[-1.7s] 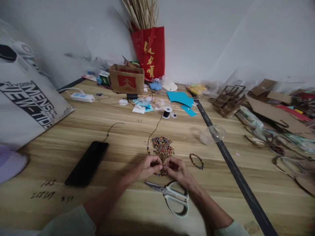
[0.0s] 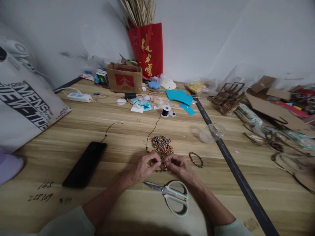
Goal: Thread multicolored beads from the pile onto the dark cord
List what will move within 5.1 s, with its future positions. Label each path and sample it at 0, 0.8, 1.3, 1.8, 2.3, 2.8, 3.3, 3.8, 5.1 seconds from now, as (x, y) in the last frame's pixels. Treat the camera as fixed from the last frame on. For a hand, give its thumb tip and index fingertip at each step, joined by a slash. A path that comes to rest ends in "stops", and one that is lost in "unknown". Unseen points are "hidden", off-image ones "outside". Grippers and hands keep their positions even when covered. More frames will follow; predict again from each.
multicolored bead bracelet on dark cord: (161, 168) (163, 169) (164, 167) (165, 169) (166, 168) (160, 172) (159, 175) (158, 176) (160, 174)

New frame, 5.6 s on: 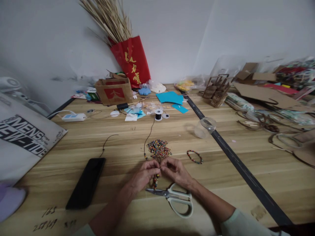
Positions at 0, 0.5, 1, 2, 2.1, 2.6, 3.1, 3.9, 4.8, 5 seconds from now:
multicolored bead bracelet on dark cord: (155, 180) (157, 179) (156, 177) (154, 171) (154, 172) (154, 180) stops
left hand: (162, 171)/(159, 171) (162, 168)/(158, 170) (161, 167)/(156, 168) (156, 174)/(156, 175) (156, 174)/(157, 174) (160, 171)/(157, 173) (162, 170)/(156, 173) (157, 172)/(157, 174) (159, 169)/(156, 170) (160, 170)/(157, 170)
right hand: (161, 167)/(162, 171) (161, 167)/(162, 170) (162, 166)/(162, 169) (162, 172)/(156, 171) (161, 173)/(156, 173) (164, 170)/(157, 168) (162, 171)/(158, 172) (159, 170)/(161, 173) (161, 174)/(156, 173) (161, 172)/(158, 174)

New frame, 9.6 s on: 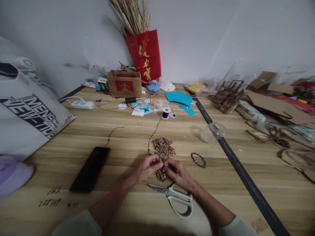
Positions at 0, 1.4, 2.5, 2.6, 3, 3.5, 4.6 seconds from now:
left hand: (165, 165)/(160, 166) (164, 164)/(160, 167) (164, 160)/(161, 169) (164, 160)/(161, 169) (164, 160)/(161, 170) (162, 158)/(161, 164) (161, 167)/(161, 166)
right hand: (164, 169)/(167, 173) (166, 164)/(168, 171) (165, 171)/(162, 174) (165, 171)/(162, 174) (165, 171)/(162, 174) (165, 170)/(166, 176) (166, 170)/(161, 169)

